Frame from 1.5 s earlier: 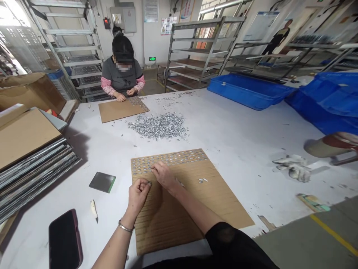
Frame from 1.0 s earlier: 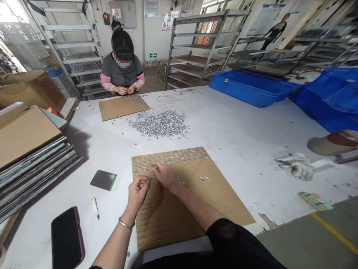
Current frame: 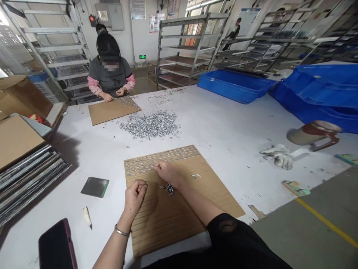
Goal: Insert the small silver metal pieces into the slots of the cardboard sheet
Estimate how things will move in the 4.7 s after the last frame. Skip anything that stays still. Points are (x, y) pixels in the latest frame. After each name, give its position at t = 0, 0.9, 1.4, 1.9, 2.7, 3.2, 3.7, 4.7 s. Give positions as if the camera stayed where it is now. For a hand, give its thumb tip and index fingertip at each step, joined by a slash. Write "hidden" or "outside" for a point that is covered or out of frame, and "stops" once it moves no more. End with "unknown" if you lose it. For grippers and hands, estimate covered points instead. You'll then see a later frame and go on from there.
left hand: (146, 186)/(145, 187) (150, 170)/(151, 172) (153, 174)/(155, 171) (154, 168)/(154, 173) (156, 167)/(156, 164) (168, 179)/(170, 181) (167, 179)/(169, 181) (167, 171)/(168, 171)
right hand: (157, 167)/(156, 170) (164, 180)/(163, 182) (164, 166)/(162, 167) (159, 164)/(160, 167) (178, 171)/(178, 175) (179, 180)/(175, 181) (167, 165)/(163, 165) (169, 170)/(171, 174)

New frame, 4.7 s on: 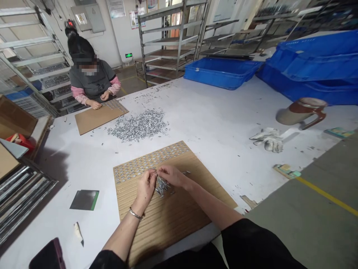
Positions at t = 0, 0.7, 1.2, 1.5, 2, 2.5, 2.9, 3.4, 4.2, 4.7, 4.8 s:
left hand: (155, 175)/(156, 175) (149, 170)/(152, 173) (146, 170)/(150, 171) (144, 184)/(148, 184) (144, 184)/(147, 185) (149, 170)/(150, 172) (149, 169)/(150, 172) (147, 172)/(148, 171) (145, 191)/(147, 191) stops
right hand: (157, 174)/(160, 178) (161, 164)/(159, 166) (159, 165)/(157, 166) (155, 167)/(154, 169) (158, 172)/(157, 175) (171, 171)/(170, 173) (169, 182)/(169, 184) (172, 173)/(171, 175) (163, 161)/(163, 163) (163, 161)/(164, 162) (164, 161)/(164, 160)

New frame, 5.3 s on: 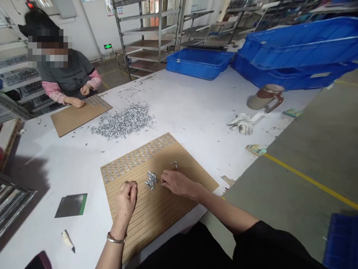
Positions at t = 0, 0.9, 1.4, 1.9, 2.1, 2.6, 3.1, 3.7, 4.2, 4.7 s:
right hand: (163, 183)/(163, 184) (157, 153)/(154, 153) (157, 153)/(154, 153) (158, 153)/(155, 153) (153, 166)/(153, 168) (154, 167)/(150, 168) (161, 151)/(162, 156) (162, 149)/(162, 145) (170, 156)/(169, 158) (166, 148)/(163, 148)

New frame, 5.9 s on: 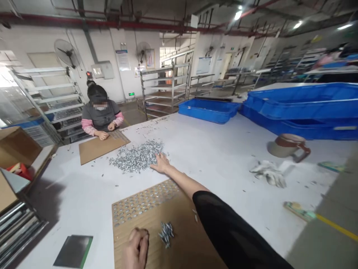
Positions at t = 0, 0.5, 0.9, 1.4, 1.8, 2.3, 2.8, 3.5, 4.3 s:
small heap of silver metal pieces: (166, 234) (166, 234) (166, 234) (166, 234) (162, 244) (178, 232) stops
handful of silver metal pieces: hidden (152, 154) (155, 173) (164, 218) hidden hidden hidden hidden hidden
right hand: (151, 165)/(156, 154) (147, 155)/(149, 153) unknown

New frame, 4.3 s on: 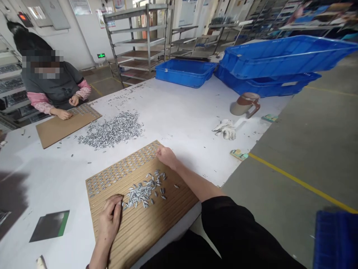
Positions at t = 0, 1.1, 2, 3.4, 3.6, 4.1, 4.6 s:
right hand: (158, 154)/(156, 153) (167, 155)/(164, 157) (162, 153)/(158, 153) (166, 151)/(162, 151) (166, 151)/(162, 151) (164, 151)/(164, 152) (158, 155)/(156, 157)

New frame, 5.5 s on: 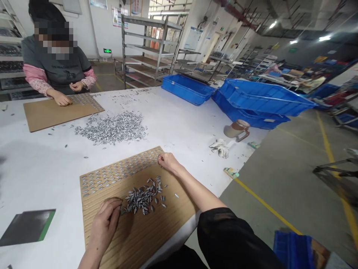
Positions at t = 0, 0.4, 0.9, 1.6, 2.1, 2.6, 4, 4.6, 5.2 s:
small silver metal piece: hidden hidden (113, 217) (111, 214) (111, 213) (115, 210) hidden hidden hidden
left hand: (120, 209)/(123, 205) (118, 209)/(121, 205) (111, 218)/(113, 214) (109, 216)/(111, 214) (109, 216)/(110, 214) (107, 212)/(108, 215) (124, 215)/(125, 210) (112, 227)/(116, 228) (75, 229)/(79, 225)
right hand: (162, 161)/(159, 164) (160, 164)/(159, 165) (115, 220)/(117, 219) (111, 218)/(115, 216) (111, 217)/(113, 214) (120, 207)/(121, 206) (157, 189)/(155, 191) (154, 197)/(150, 198) (93, 205)/(92, 208)

